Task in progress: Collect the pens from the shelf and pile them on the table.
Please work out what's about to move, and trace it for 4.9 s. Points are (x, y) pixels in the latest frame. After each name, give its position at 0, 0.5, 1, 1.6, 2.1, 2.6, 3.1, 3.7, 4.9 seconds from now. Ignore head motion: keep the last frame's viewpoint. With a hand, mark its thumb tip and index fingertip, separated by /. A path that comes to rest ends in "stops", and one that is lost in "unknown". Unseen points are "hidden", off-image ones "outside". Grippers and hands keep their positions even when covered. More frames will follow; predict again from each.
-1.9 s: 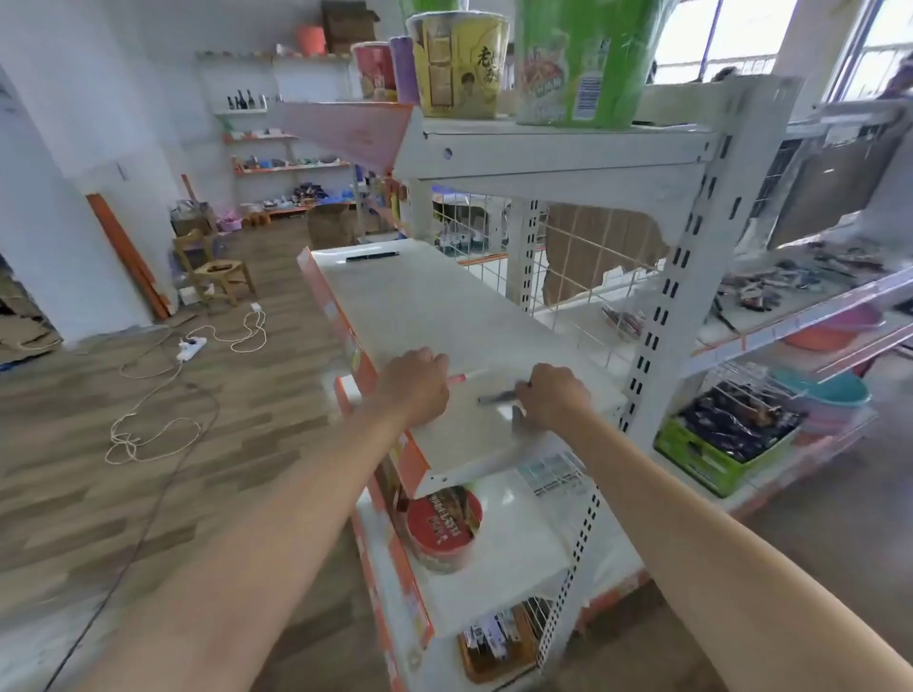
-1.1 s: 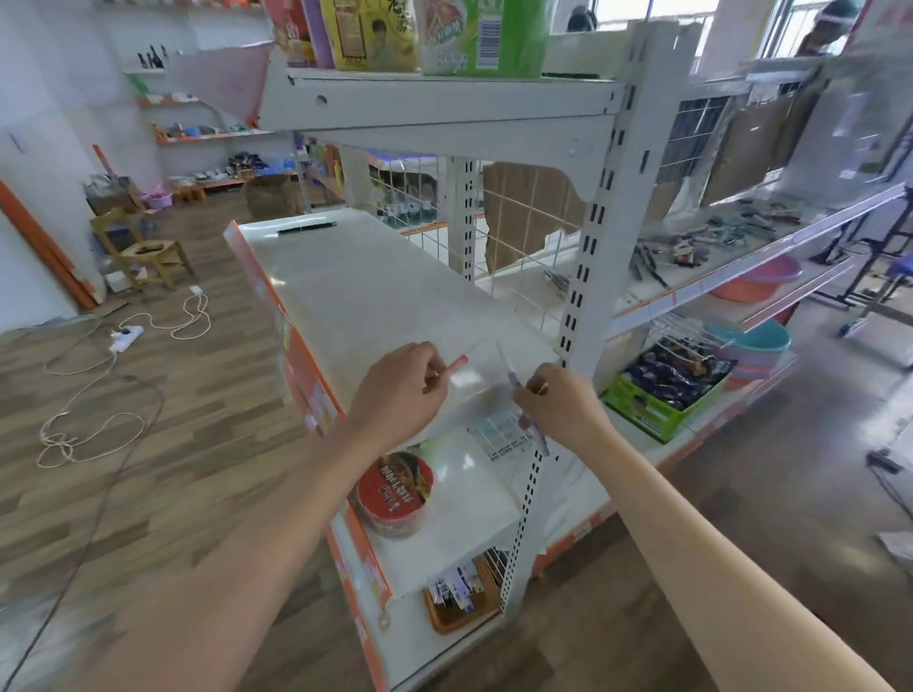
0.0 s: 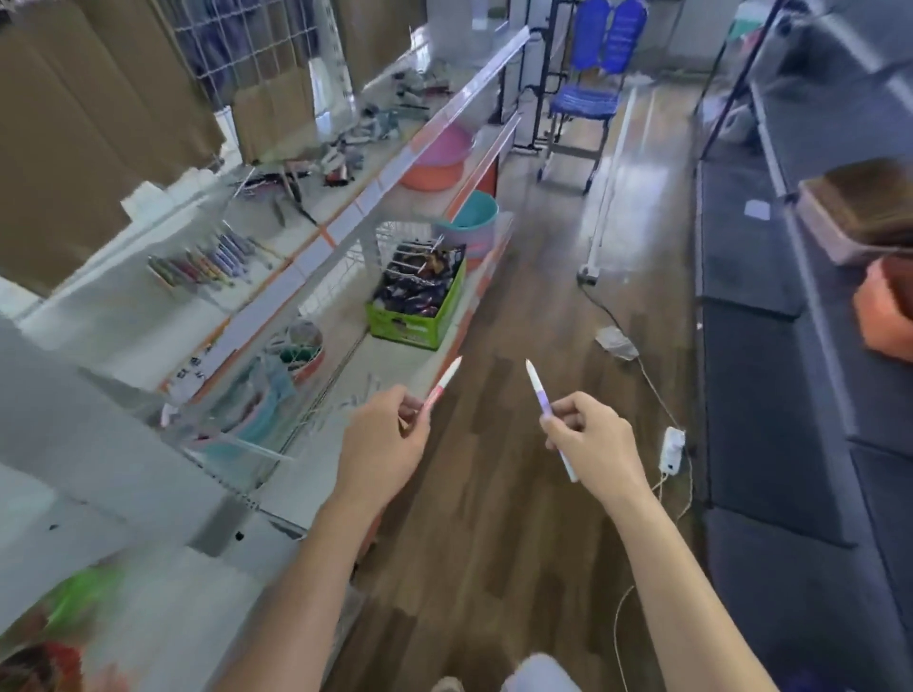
red and white pen: (435, 392) (503, 260) (525, 171) (506, 109) (472, 73) (422, 77) (421, 81) hidden hidden
purple and white pen: (548, 411) (580, 271) (586, 179) (557, 112) (514, 82) (441, 76) (431, 79) hidden hidden
small bunch of pens and caps: (417, 91) (417, 91) (417, 91) (417, 91) (417, 91) (417, 91) (417, 91) (419, 99) (399, 113)
left hand: (428, 406)/(421, 413) (497, 276)/(497, 277) (520, 183)/(519, 183) (504, 120)/(503, 119) (472, 81)/(472, 81) (426, 82)/(425, 83) (427, 88)/(423, 85) (443, 80)/(419, 80) (425, 93)/(414, 91)
right hand: (545, 413)/(544, 419) (578, 273)/(579, 276) (582, 179)/(585, 181) (553, 113)/(555, 113) (514, 84)/(514, 84) (445, 76)/(444, 81) (437, 79)/(434, 79) (426, 73)/(418, 73) (394, 73)/(386, 74)

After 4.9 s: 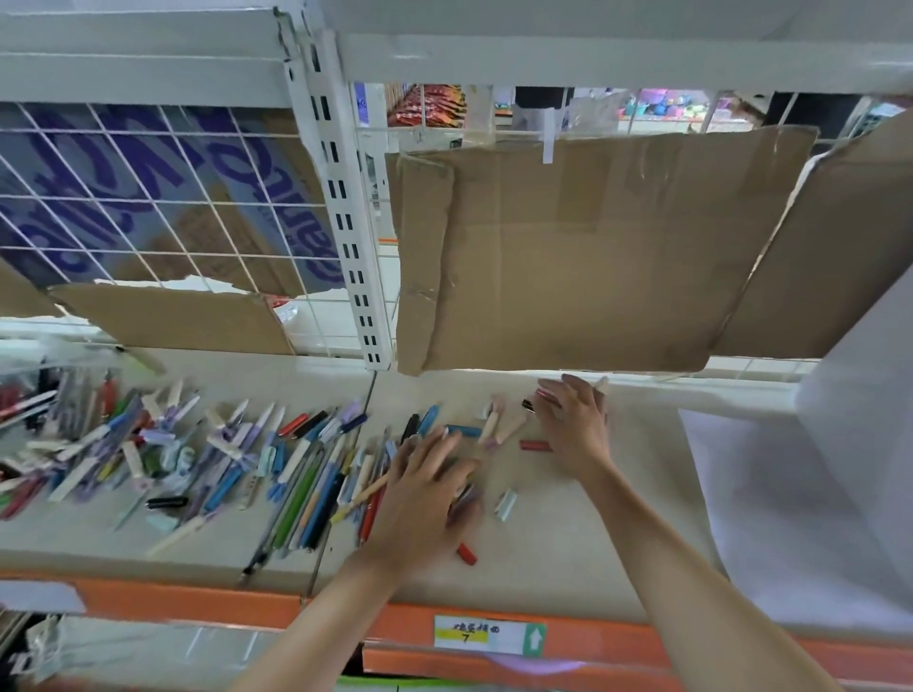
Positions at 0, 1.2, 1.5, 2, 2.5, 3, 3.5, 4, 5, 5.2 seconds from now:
small bunch of pens and caps: (421, 464) (396, 452) (380, 458) hidden hidden hidden hidden hidden hidden hidden
pile of assorted pens: (178, 459) (197, 464) (84, 452) (19, 426) outside outside (9, 437) (14, 441) (17, 451) (17, 452)
left hand: (474, 499)/(477, 469) (253, 494)/(251, 464) (36, 519)/(43, 488) outside outside outside outside outside outside outside
right hand: (537, 397)/(539, 381) (308, 495)/(299, 480) (129, 471)/(140, 459) outside outside outside/(20, 358) (51, 361)/(88, 344) (79, 377)/(93, 357) (30, 359)/(36, 359) (26, 363)/(37, 363)

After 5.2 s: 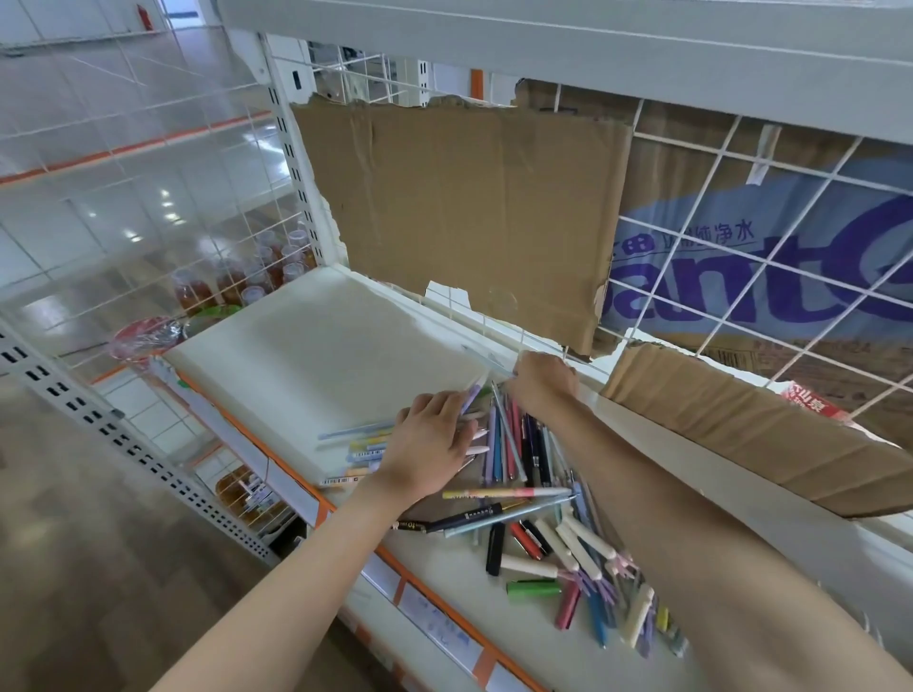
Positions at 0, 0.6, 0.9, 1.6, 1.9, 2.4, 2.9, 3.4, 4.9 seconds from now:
pile of assorted pens: (514, 492) (515, 489) (515, 489) (501, 499) (526, 516) (637, 572) (772, 679) outside outside
left hand: (469, 416)/(472, 382) (457, 413)/(465, 387) (456, 414)/(464, 387) (408, 453)/(400, 411) (469, 475)/(432, 421) (575, 510)/(523, 466) (671, 559)/(611, 518) (780, 619)/(709, 572) (800, 620)/(756, 555)
right hand: (510, 376)/(518, 381) (517, 373)/(517, 368) (521, 364)/(517, 371) (431, 418)/(417, 382) (461, 435)/(449, 413) (564, 447)/(538, 433) (661, 500)/(628, 481) (772, 555)/(726, 536) outside/(875, 586)

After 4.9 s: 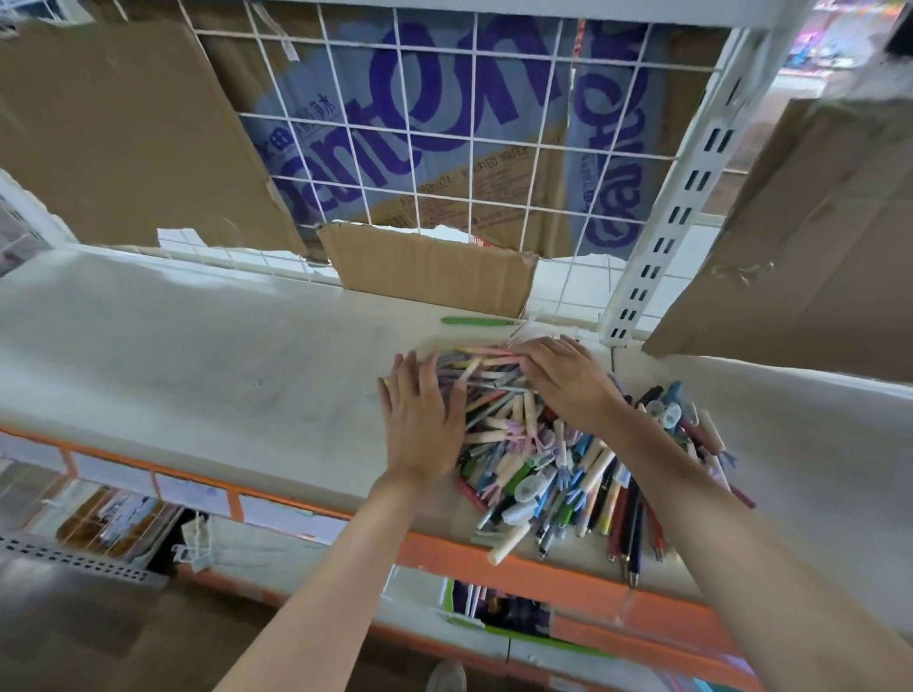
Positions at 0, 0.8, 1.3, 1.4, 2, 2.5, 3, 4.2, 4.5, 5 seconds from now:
pile of assorted pens: (556, 457) (551, 445) (545, 451) (551, 450) (566, 441) (567, 439) (560, 445) (556, 446) (553, 442) (539, 445)
lime green pen: (478, 321) (501, 317) (505, 334) (504, 333) hidden hidden hidden hidden hidden hidden
left hand: (455, 382)/(434, 356) (500, 322)/(486, 314) (505, 339)/(498, 338) (503, 352)/(498, 346) (491, 383)/(492, 351) (513, 399)/(501, 367) (552, 379)/(528, 349) (573, 389)/(572, 353) (558, 368)/(551, 342) (447, 368)/(445, 352)
right hand: (524, 356)/(511, 349) (548, 364)/(535, 363) (558, 373)/(538, 357) (557, 386)/(540, 367) (519, 507)/(494, 491) (559, 465)/(537, 443) (658, 420)/(665, 393) (622, 373)/(603, 372) (634, 367)/(612, 350) (555, 374)/(543, 375)

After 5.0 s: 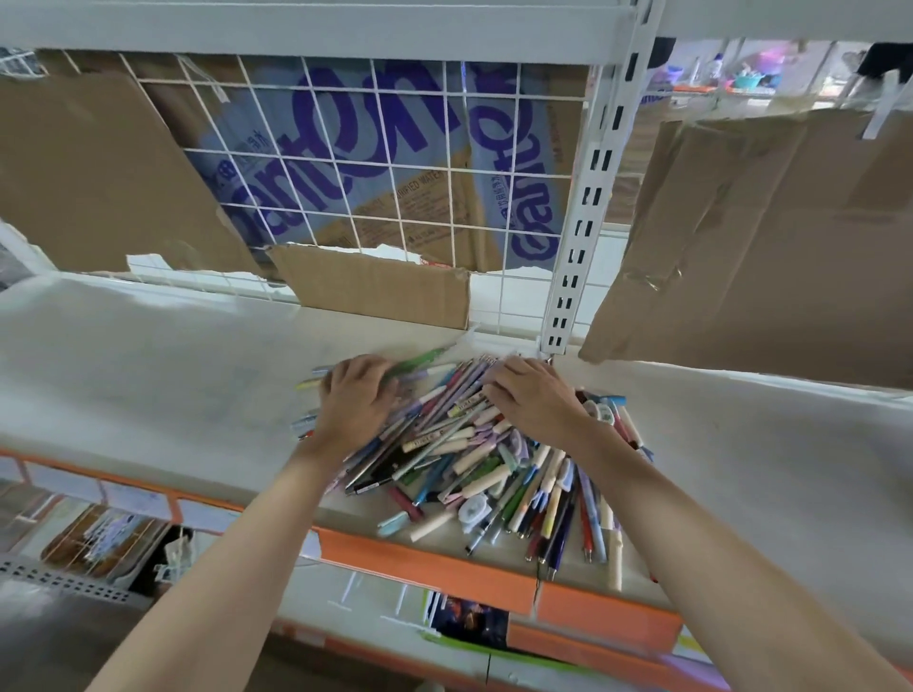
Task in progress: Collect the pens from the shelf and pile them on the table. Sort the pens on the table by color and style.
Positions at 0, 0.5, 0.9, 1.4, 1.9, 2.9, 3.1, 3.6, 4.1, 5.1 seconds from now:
pile of assorted pens: (478, 449) (476, 457) (487, 454) (495, 450) (481, 446) (511, 451) stops
left hand: (390, 376)/(392, 362) (374, 386)/(380, 369) (388, 396)/(390, 373) (394, 419)/(387, 385) (431, 443)/(413, 419) (494, 434)/(486, 407) (487, 433)/(481, 417) (602, 486)/(573, 469) (601, 467)/(567, 469) (583, 473)/(570, 477)
right hand: (489, 379)/(481, 382) (456, 358)/(454, 343) (452, 360)/(447, 359) (438, 418)/(425, 391) (520, 447)/(509, 429) (584, 449)/(577, 417) (588, 449)/(578, 419) (662, 485)/(661, 486) (655, 490)/(651, 489) (626, 489)/(635, 468)

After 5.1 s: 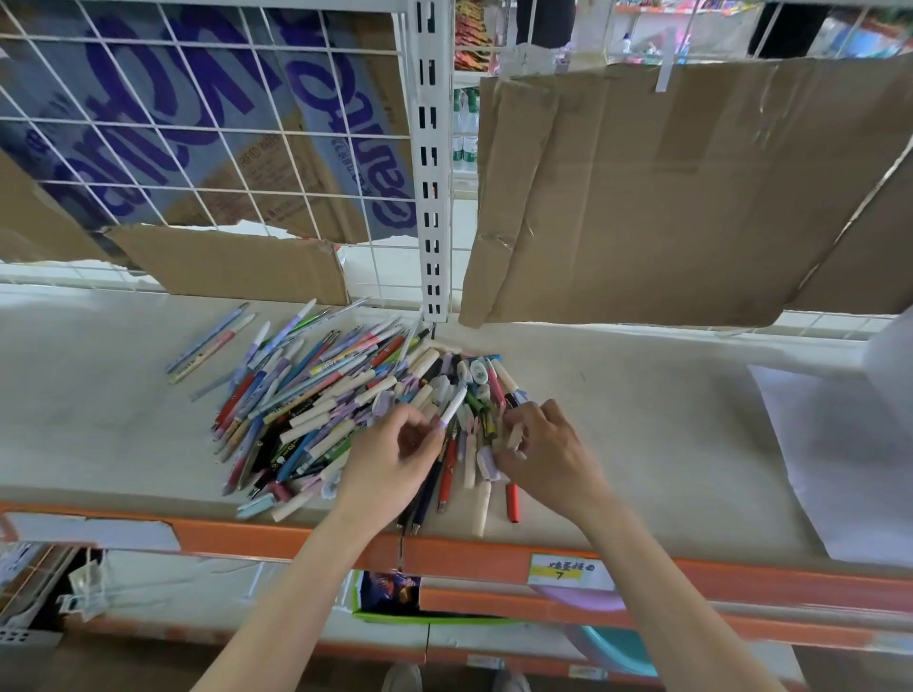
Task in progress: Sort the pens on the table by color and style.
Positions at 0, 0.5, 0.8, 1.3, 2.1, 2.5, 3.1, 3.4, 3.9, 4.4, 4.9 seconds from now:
white and lavender pen: (445, 415) (447, 422) (447, 426) (444, 429) (461, 431) (476, 423) (636, 373) (632, 376) (648, 409) stops
cream pen cap with purple ornament: hidden hidden (539, 430) (530, 413) (517, 403) (514, 395) (617, 348) (620, 361) stops
left hand: (442, 429)/(431, 435) (442, 432)/(433, 437) (444, 433)/(436, 440) (440, 441)/(437, 440) (462, 440)/(462, 438) (470, 428)/(482, 437) (449, 416)/(460, 409) (458, 426)/(465, 424) (456, 442)/(448, 443) (421, 452)/(425, 444) (384, 455)/(396, 452)
right hand: (491, 441)/(502, 420) (542, 450)/(519, 432) (557, 441)/(545, 424) (530, 412)/(535, 417) (525, 394)/(517, 408) (498, 396)/(497, 420) (622, 367)/(629, 360) (627, 373)/(635, 367) (570, 380)/(569, 384) (491, 446)/(496, 445) (501, 441)/(496, 441)

